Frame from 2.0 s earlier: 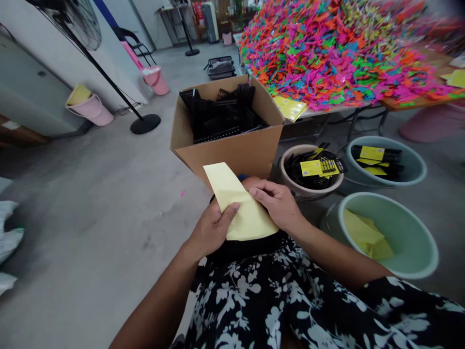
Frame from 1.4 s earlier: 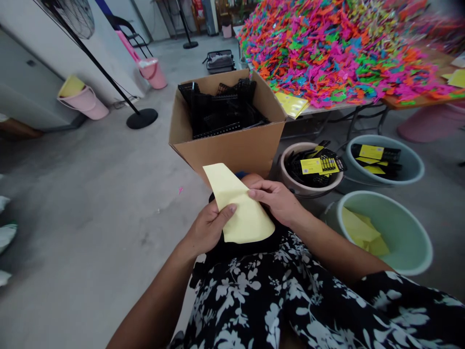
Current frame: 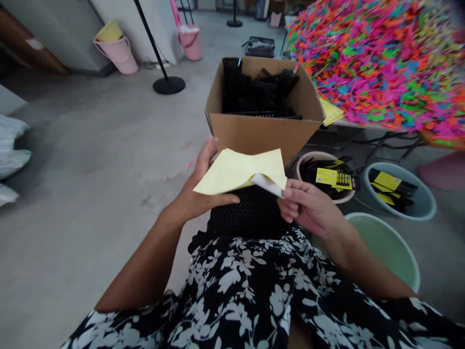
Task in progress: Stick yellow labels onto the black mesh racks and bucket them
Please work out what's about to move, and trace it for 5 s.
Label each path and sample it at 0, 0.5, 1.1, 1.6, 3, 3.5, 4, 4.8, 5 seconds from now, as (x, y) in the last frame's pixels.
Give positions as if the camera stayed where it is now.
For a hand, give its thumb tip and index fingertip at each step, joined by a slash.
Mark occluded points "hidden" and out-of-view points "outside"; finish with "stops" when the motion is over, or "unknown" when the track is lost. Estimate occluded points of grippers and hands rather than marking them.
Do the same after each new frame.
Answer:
pale yellow backing sheet: (238, 172) (200, 203) (162, 235) (215, 197) (178, 273) (186, 262) (181, 233) stops
yellow barcode label: (267, 184) (304, 200) (245, 233) (249, 230) (242, 237) (247, 233) (245, 231) (244, 227) (243, 227)
black mesh rack: (251, 213) (251, 213) (251, 213) (247, 204) (252, 209) stops
right hand: (283, 191)/(289, 199) (325, 203)/(324, 204) (264, 234)/(254, 231) (270, 229)/(259, 227) (260, 242)/(261, 234) (260, 227)/(261, 229) (259, 223)/(262, 230) stops

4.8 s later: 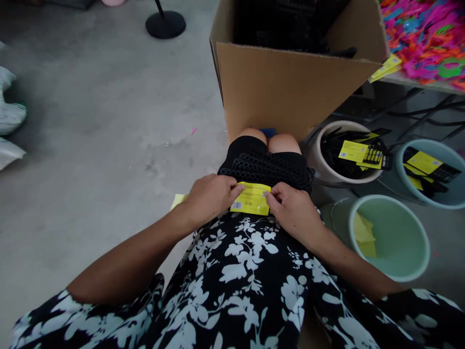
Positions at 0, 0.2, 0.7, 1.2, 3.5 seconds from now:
pale yellow backing sheet: (178, 202) (178, 202) (171, 204) (169, 198) hidden
left hand: (245, 186)/(231, 198) (247, 186)/(232, 195) (240, 183)/(223, 191) (238, 182)/(219, 175) (248, 148)/(244, 121)
right hand: (268, 194)/(270, 200) (267, 193)/(271, 199) (268, 193)/(274, 200) (251, 207)/(255, 175) unknown

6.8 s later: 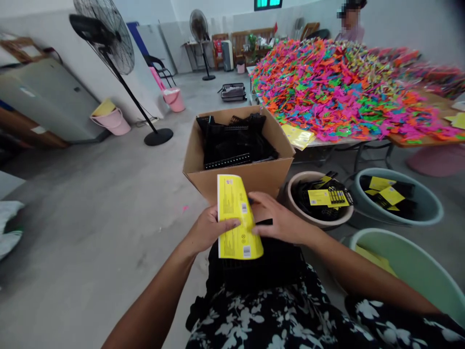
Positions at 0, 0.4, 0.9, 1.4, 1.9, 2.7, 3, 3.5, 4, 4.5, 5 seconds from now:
sheet of yellow labels: (237, 218) (237, 213) (241, 208) (242, 212) (249, 216) (249, 227) (234, 213) (243, 204) (244, 216) (241, 211) (245, 227)
left hand: (240, 222)/(241, 211) (238, 214)/(239, 206) (230, 217)/(225, 196) (227, 211)/(218, 190) (237, 222)/(230, 199) (246, 230)/(249, 230) (224, 212)/(227, 211) (235, 213)/(238, 209) (225, 213)/(220, 193) (224, 223)/(217, 196) (227, 229)/(224, 210)
right hand: (252, 230)/(248, 196) (248, 215)/(244, 196) (258, 212)/(258, 190) (264, 209)/(259, 195) (266, 210)/(264, 197) (254, 226)/(252, 228) (280, 198)/(275, 203) (253, 209)/(254, 204) (258, 212)/(260, 215) (264, 217)/(268, 191) (264, 216)/(260, 209)

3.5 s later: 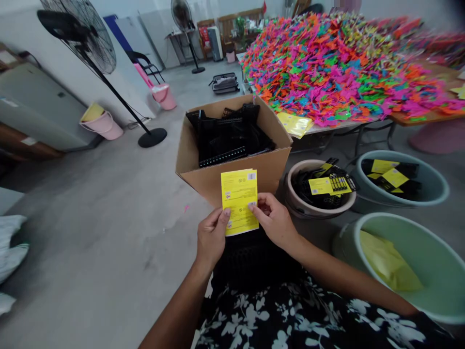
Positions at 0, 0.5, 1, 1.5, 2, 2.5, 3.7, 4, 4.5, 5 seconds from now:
sheet of yellow labels: (240, 202) (242, 215) (239, 209) (244, 225) (255, 237) (249, 230) (235, 233) (234, 226) (230, 225) (235, 229)
left hand: (231, 212)/(235, 207) (221, 214)/(215, 191) (222, 223)/(212, 196) (226, 229)/(221, 209) (249, 237)/(248, 211) (249, 228)/(245, 234) (212, 219)/(247, 209) (225, 215)/(224, 209) (225, 215)/(228, 210) (229, 219)/(233, 214)
right hand: (251, 206)/(252, 200) (256, 209)/(259, 211) (263, 213)/(265, 185) (263, 212)/(258, 205) (263, 205)/(261, 206) (251, 227)/(248, 230) (246, 226)/(242, 234) (256, 215)/(253, 222) (244, 218)/(243, 210) (247, 216)/(245, 218)

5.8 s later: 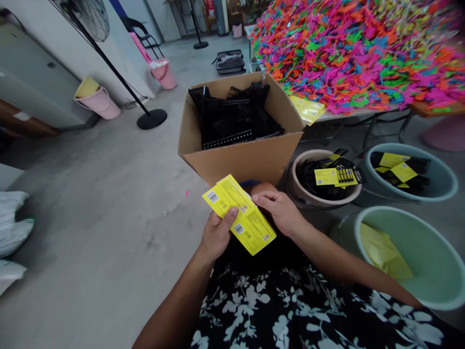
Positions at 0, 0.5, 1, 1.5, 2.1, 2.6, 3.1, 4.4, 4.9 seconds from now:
sheet of yellow labels: (239, 214) (205, 219) (189, 323) (218, 319) (224, 312) (225, 312) (211, 318) hidden (217, 239)
yellow barcode label: hidden (268, 175) (267, 251) (267, 258) (265, 256) (265, 254) (265, 255) hidden hidden
black mesh rack: (263, 260) (263, 260) (263, 260) (263, 260) (256, 280) (259, 270) (262, 270) hidden hidden
left hand: (236, 209)/(241, 202) (188, 212)/(185, 203) (199, 232)/(207, 238) (253, 259)/(244, 264) (251, 248)/(239, 264) (249, 244)/(237, 261) (251, 269)/(240, 261) unknown
right hand: (252, 198)/(250, 204) (294, 174)/(295, 180) (293, 271)/(287, 268) (290, 278)/(284, 276) (288, 276)/(283, 274) (285, 273)/(283, 268) (276, 274)/(266, 252) unknown

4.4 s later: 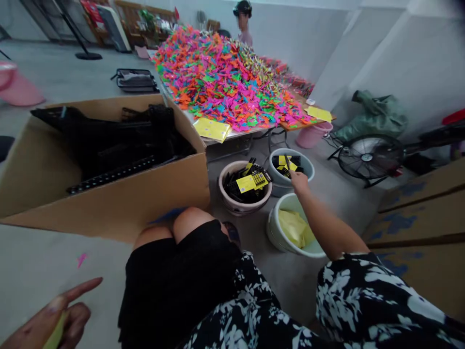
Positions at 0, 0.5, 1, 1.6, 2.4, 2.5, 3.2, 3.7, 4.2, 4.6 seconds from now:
sheet of yellow labels: hidden outside (93, 331) (94, 294) (81, 300) (86, 299) (97, 302) (67, 303) outside outside
yellow barcode label: hidden hidden hidden hidden hidden hidden hidden (142, 216) (189, 318) (218, 258)

